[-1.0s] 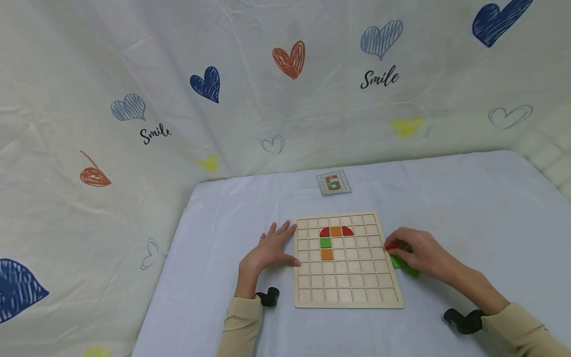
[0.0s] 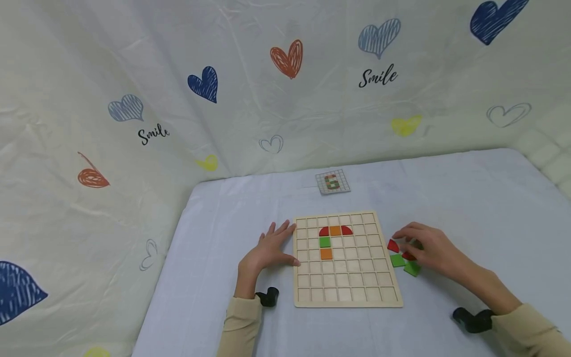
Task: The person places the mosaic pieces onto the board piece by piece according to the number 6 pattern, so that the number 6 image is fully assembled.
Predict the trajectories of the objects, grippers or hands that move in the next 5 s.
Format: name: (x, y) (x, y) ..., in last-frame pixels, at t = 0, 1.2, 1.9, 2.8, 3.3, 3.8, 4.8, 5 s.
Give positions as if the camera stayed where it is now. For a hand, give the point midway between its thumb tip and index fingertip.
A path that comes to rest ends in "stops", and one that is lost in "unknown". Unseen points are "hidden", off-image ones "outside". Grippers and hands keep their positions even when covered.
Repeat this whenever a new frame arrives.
green square tile: (417, 245) (416, 246) (402, 245) (374, 245) (358, 246) (345, 250) (338, 253) (337, 253)
right hand: (406, 246) (421, 248) (411, 244) (383, 248) (366, 250) (353, 253) (346, 256) (347, 256)

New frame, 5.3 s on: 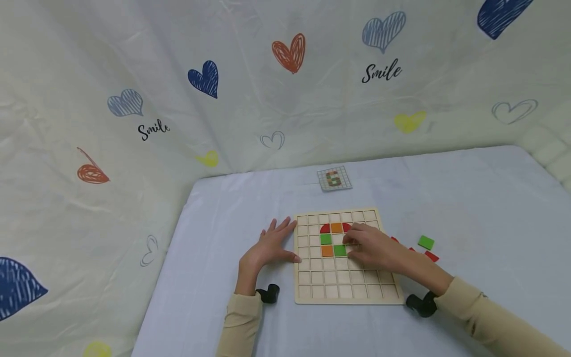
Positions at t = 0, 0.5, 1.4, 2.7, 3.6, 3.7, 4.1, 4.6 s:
red quarter-circle tile: (394, 239) (394, 240) (394, 242) (392, 240) (375, 243) (372, 243) (360, 245) (351, 249)
right hand: (355, 251) (381, 247) (400, 247) (398, 243) (381, 242) (379, 243) (365, 244) (355, 248)

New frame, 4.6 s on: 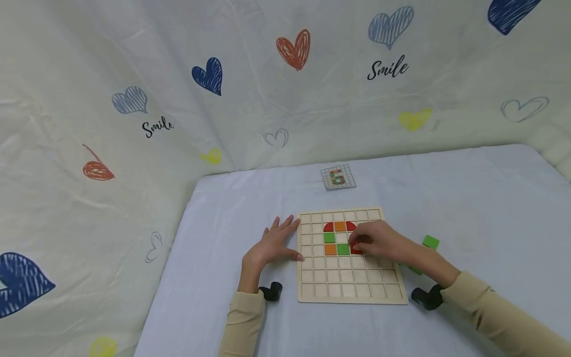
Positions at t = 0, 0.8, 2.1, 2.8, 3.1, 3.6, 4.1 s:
green square tile: hidden hidden (403, 257) (401, 255) (400, 253) (393, 255) (385, 256)
right hand: (359, 247) (360, 247) (406, 260) (406, 256) (406, 253) (401, 255) (394, 259)

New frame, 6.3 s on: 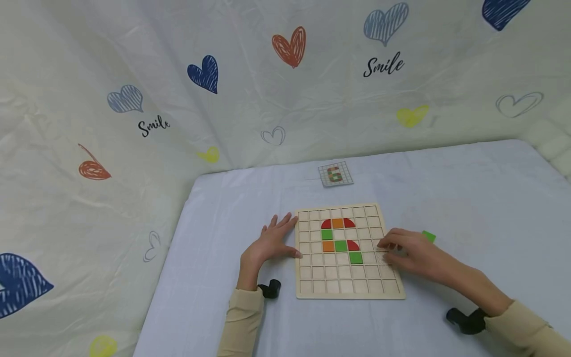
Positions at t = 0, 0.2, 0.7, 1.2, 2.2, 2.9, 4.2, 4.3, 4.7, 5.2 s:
red quarter-circle tile: (414, 250) (414, 250) (414, 250) (414, 249) (397, 251) (380, 259) (357, 271) stops
right hand: (390, 255) (402, 251) (421, 252) (422, 252) (403, 254) (385, 262) (363, 272) (363, 272) (370, 268) (401, 252)

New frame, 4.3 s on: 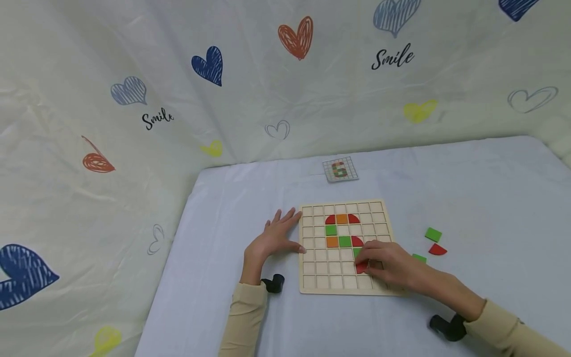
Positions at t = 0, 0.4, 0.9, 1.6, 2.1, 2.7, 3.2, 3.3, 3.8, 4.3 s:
green square tile: (433, 235) (433, 235) (433, 235) (433, 235) (434, 234) (424, 232) (405, 237) (401, 239) (389, 246) (376, 252)
right hand: (367, 270) (375, 266) (407, 250) (432, 235) (436, 236) (432, 232) (418, 239) (414, 241) (400, 249) (386, 256)

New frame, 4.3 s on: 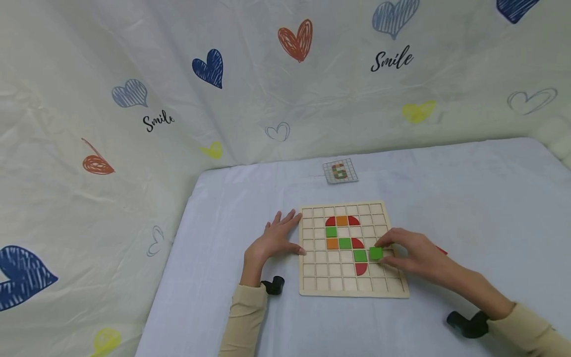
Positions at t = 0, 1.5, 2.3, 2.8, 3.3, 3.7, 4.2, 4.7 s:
green square tile: (377, 254) (349, 269) stops
red quarter-circle tile: (443, 251) (443, 251) (443, 251) (443, 251) (438, 250) (435, 251) (418, 249) (388, 248)
right hand: (387, 257) (360, 270) (403, 261) (434, 256) (446, 256) (442, 255) (428, 256) (394, 253)

